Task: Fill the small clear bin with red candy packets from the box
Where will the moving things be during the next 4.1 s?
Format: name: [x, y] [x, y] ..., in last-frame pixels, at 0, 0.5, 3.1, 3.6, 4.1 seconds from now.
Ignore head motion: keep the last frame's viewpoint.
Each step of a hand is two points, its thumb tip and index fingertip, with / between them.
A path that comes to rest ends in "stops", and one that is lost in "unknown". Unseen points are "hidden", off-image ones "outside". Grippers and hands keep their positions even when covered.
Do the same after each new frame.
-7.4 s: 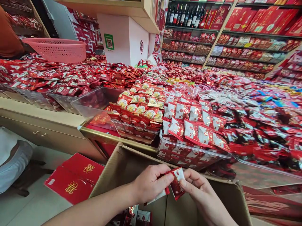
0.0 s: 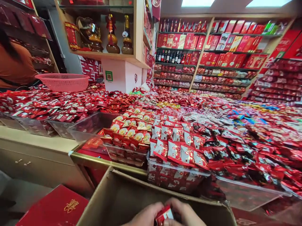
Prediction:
red and white candy packet: [165, 217] [171, 211] [181, 119] hidden hidden
red and white candy packet: hidden outside hidden [147, 209] [156, 211]
left hand: outside/[168, 220] [167, 206]/[168, 208] unknown

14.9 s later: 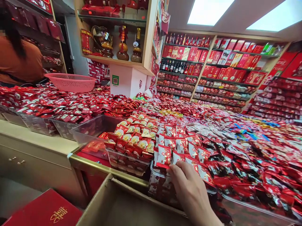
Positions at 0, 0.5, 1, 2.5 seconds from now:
right hand: [171, 172]/[169, 168] [166, 172]/[165, 159] [171, 161]/[167, 148] [180, 176]/[179, 157]

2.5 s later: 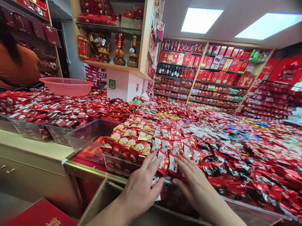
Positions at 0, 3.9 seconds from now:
right hand: [177, 177]/[175, 159] outside

